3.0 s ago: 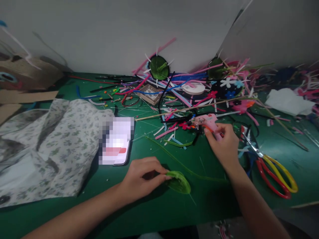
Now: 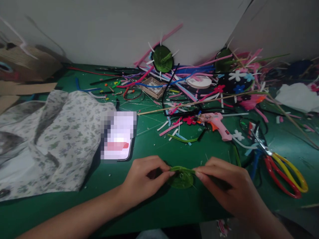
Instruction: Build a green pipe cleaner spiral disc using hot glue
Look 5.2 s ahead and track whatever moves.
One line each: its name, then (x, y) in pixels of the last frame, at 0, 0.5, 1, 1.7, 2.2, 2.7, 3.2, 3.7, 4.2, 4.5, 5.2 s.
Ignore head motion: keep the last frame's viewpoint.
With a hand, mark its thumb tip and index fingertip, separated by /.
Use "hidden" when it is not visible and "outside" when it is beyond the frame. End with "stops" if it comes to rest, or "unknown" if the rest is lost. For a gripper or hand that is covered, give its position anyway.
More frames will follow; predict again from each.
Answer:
green pipe cleaner spiral disc: (182, 178) (181, 178) (181, 177) (179, 172) (180, 174) (180, 173) (179, 175) (179, 174) (177, 171) stops
left hand: (172, 170)/(170, 174) (171, 171)/(170, 174) (172, 171)/(170, 174) (170, 166)/(167, 169) (171, 169)/(177, 165) (167, 181)/(178, 178) (165, 184)/(179, 183) (166, 182)/(179, 180) (168, 164)/(170, 154) (168, 167)/(175, 157) (169, 166)/(176, 158)
right hand: (200, 174)/(193, 176) (199, 174)/(191, 174) (197, 172)/(189, 173) (195, 173)/(192, 166) (192, 169)/(187, 168) (197, 185)/(191, 183) (196, 187)/(191, 184) (196, 184)/(190, 182) (190, 171)/(203, 152) (190, 169)/(201, 153) (187, 169)/(198, 154)

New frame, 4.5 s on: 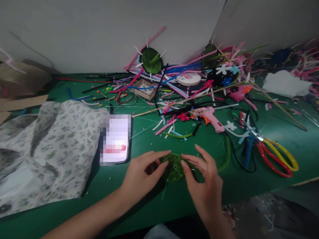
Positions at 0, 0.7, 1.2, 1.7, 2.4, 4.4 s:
green pipe cleaner spiral disc: (174, 167) (174, 168) (177, 169) (174, 169) (167, 169) (166, 163)
pink hot glue gun: (207, 114) (207, 114) (207, 114) (207, 114) (207, 114) (246, 144)
left hand: (165, 163)/(171, 153) (166, 162)/(172, 154) (170, 173)/(173, 153) (169, 171)/(172, 159) (164, 162)/(165, 156) (162, 157)/(161, 153)
right hand: (186, 162)/(195, 145) (183, 163)/(192, 147) (188, 159)/(191, 142) (189, 163)/(184, 152) (178, 161)/(177, 141) (237, 155)/(259, 133)

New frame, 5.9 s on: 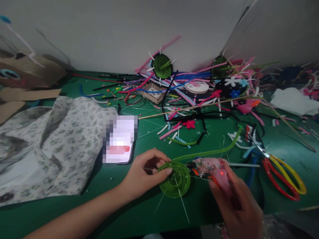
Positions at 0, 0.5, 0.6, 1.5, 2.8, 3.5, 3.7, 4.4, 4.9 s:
green pipe cleaner spiral disc: (175, 180) (176, 181) (176, 181) (175, 179) (176, 180) (177, 186) (176, 185) (176, 185) (175, 179)
pink hot glue gun: (214, 169) (213, 170) (213, 170) (215, 170) (212, 169) (214, 167) (213, 156) (212, 153) (212, 153)
left hand: (171, 169)/(167, 165) (171, 171)/(169, 165) (171, 171)/(169, 165) (171, 169)/(167, 164) (170, 172)/(167, 168) (171, 176)/(168, 171) (171, 175)/(167, 170) (172, 174)/(168, 169) (171, 170)/(167, 167)
right hand: (214, 183)/(223, 164) (212, 185)/(220, 165) (212, 184)/(221, 164) (215, 183)/(224, 165) (212, 182)/(222, 164) (210, 176)/(224, 161) (211, 166)/(225, 156) (205, 172)/(199, 168) (206, 186)/(204, 185)

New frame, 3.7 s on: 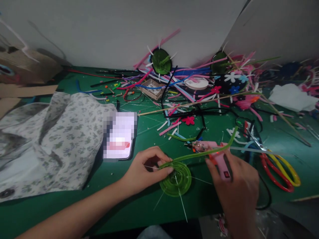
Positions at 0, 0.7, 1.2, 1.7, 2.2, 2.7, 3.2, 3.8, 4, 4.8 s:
green pipe cleaner spiral disc: (176, 179) (176, 179) (175, 173) (174, 170) (171, 162) (189, 157) (172, 175) (174, 176) (178, 176) (173, 173)
left hand: (171, 170)/(167, 165) (172, 168)/(168, 164) (171, 165)/(167, 162) (170, 162)/(165, 158) (166, 156)/(161, 154) (176, 186)/(179, 157) (171, 169)/(166, 146) (162, 152)/(162, 154) (147, 135)/(151, 140) (168, 163)/(165, 162)
right hand: (210, 161)/(224, 151) (204, 166)/(199, 163) (206, 179)/(204, 179) (191, 182)/(188, 183) (178, 169)/(179, 171) (201, 154)/(202, 150) (187, 165)/(183, 167) (189, 167)/(183, 170) (191, 166)/(187, 169) unknown

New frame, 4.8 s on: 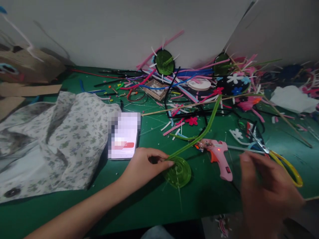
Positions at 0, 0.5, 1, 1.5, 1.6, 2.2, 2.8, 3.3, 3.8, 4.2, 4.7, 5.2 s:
green pipe cleaner spiral disc: (178, 173) (177, 171) (177, 172) (178, 172) (177, 173) (179, 178) (179, 178) (179, 176) (194, 171) (178, 184) (177, 186) (177, 181)
pink hot glue gun: (216, 149) (213, 152) (210, 155) (208, 155) (209, 153) (213, 148) (213, 148) (213, 148) (213, 148) (213, 148) (213, 148) (216, 150)
left hand: (173, 162)/(170, 162) (172, 161)/(168, 162) (172, 161)/(168, 162) (172, 163)/(169, 163) (172, 163)/(169, 164) (173, 167)/(173, 166) (172, 167)/(173, 166) (172, 165)/(171, 163) (182, 178)/(184, 169) (175, 175)/(175, 174) (173, 172)/(176, 171) (174, 167)/(169, 177)

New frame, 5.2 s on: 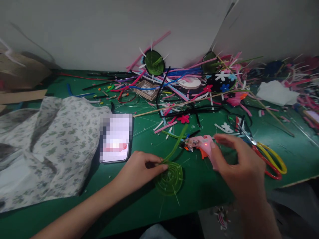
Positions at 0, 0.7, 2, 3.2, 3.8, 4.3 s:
pink hot glue gun: (204, 145) (204, 152) stops
left hand: (167, 165)/(162, 175) (166, 161)/(158, 171) (166, 161)/(161, 170) (166, 160)/(157, 171) (167, 161)/(157, 171) (166, 162)/(160, 171)
right hand: (210, 147)/(212, 138) (209, 161)/(215, 152) (206, 161)/(212, 155) (207, 164)/(215, 157) stops

